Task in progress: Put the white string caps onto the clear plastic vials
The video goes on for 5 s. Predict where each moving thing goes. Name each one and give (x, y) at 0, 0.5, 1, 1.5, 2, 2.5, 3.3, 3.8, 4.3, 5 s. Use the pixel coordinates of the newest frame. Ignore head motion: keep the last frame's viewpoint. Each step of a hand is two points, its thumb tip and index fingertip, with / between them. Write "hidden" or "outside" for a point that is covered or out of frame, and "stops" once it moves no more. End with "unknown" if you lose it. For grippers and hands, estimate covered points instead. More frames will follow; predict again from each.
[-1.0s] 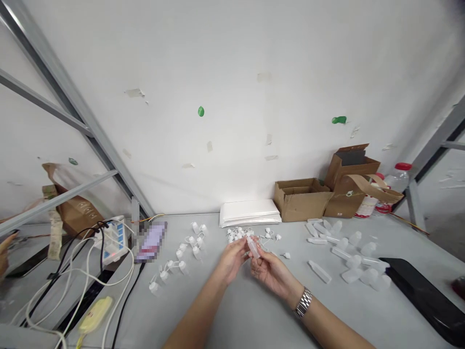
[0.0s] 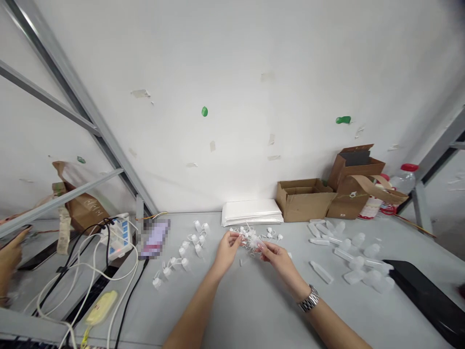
left hand: (243, 236)/(241, 237) (247, 241)/(246, 236) (248, 239)/(247, 236) (247, 240)/(245, 235) (247, 241)/(245, 235) (248, 244)/(249, 245) (233, 231)/(235, 229) (239, 234)/(242, 232) stops
right hand: (258, 245)/(255, 246) (255, 250)/(257, 248) (255, 253)/(256, 252) (255, 251)/(258, 251) (255, 249)/(254, 262) (252, 251)/(256, 267) (255, 248)/(260, 263) (255, 248)/(257, 262) (254, 248)/(257, 261) (253, 252)/(260, 265)

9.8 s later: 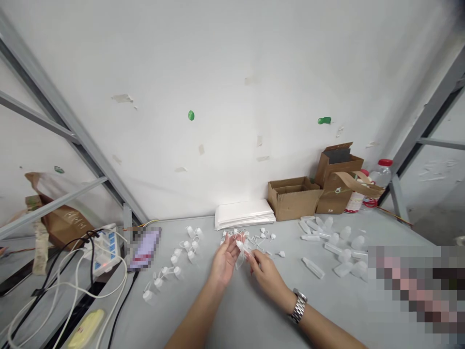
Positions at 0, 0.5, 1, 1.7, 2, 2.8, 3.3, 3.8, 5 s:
clear plastic vial: (246, 249) (244, 254) (212, 243) (203, 239) stops
white string cap: (239, 244) (241, 249) (211, 238) (201, 236) stops
clear plastic vial: (310, 238) (310, 238) (310, 238) (310, 238) (310, 237) (308, 234) (256, 238) (255, 240) (247, 251)
left hand: (229, 235)/(237, 235) (237, 240)/(243, 242) (214, 297)/(221, 291) (212, 300)/(219, 293) (230, 293)/(231, 277) (237, 265)/(236, 261) (232, 264)/(235, 262) (233, 240)/(231, 240) (241, 242)/(241, 238)
right hand: (249, 253)/(251, 268) (245, 262)/(242, 255) (211, 245)/(212, 243) (222, 242)/(218, 225) (290, 235)/(284, 230) (307, 234)/(304, 233) (254, 239)/(253, 233) (253, 243)/(256, 240) (245, 254)/(249, 250)

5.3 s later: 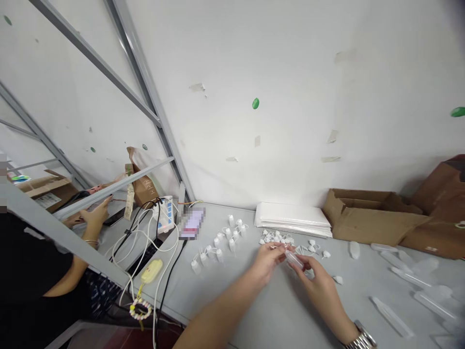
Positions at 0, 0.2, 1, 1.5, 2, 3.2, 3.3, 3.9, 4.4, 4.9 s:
left hand: (288, 246)/(288, 247) (288, 245)/(294, 251) (291, 247)/(293, 250) (294, 250)/(299, 254) (290, 245)/(297, 247) (288, 246)/(295, 247) (288, 248)/(294, 246) (289, 246)/(297, 247) stops
right hand: (293, 262)/(295, 258) (292, 263)/(294, 259) (293, 265)/(293, 262) (290, 264)/(286, 268) (292, 262)/(288, 262) (299, 265)/(294, 261) (300, 264)/(294, 260) (294, 262)/(291, 261) (299, 261)/(289, 270) (295, 261)/(289, 275)

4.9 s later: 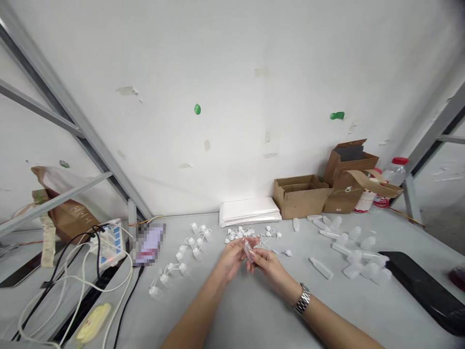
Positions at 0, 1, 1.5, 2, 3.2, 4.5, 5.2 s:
clear plastic vial: (249, 251) (252, 249) (253, 251) (252, 249) (256, 248) (252, 244) (260, 235)
left hand: (247, 238)/(254, 240) (249, 239)/(256, 239) (251, 243)/(257, 239) (248, 237)/(255, 236) (251, 244)/(255, 238) (246, 237)/(252, 235) (226, 245)/(231, 238)
right hand: (251, 251)/(249, 265) (252, 249)/(251, 261) (252, 249)/(251, 259) (253, 247)/(251, 259) (252, 247)/(251, 252) (256, 243)/(253, 255) (265, 236)/(258, 244)

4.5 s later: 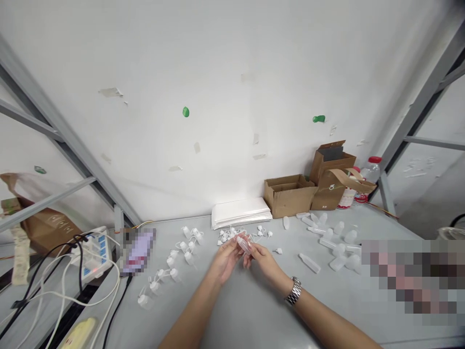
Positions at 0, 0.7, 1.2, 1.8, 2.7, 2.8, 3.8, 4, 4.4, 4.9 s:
clear plastic vial: (243, 244) (251, 235) (251, 236) (244, 245) (245, 251) (242, 249) (243, 249) (243, 249) (245, 248) (246, 245)
white string cap: hidden hidden (222, 238) (234, 237) (236, 241) (236, 241) (238, 241) (238, 242) (238, 240) (240, 238)
left hand: (237, 238)/(244, 235) (218, 247)/(224, 240) (220, 243)/(224, 237) (233, 237)/(233, 236) (239, 242)/(239, 238) (239, 241)/(240, 238) (237, 240)/(238, 237) (237, 241)/(239, 238) (238, 241)/(238, 240) (238, 242)/(241, 245)
right hand: (248, 243)/(245, 255) (256, 236)/(249, 244) (253, 238)/(251, 243) (243, 251)/(247, 249) (244, 252)/(247, 256) (245, 246)/(246, 260) (245, 246)/(243, 256) (246, 246)/(244, 259) (242, 250)/(245, 260) (248, 242)/(249, 255)

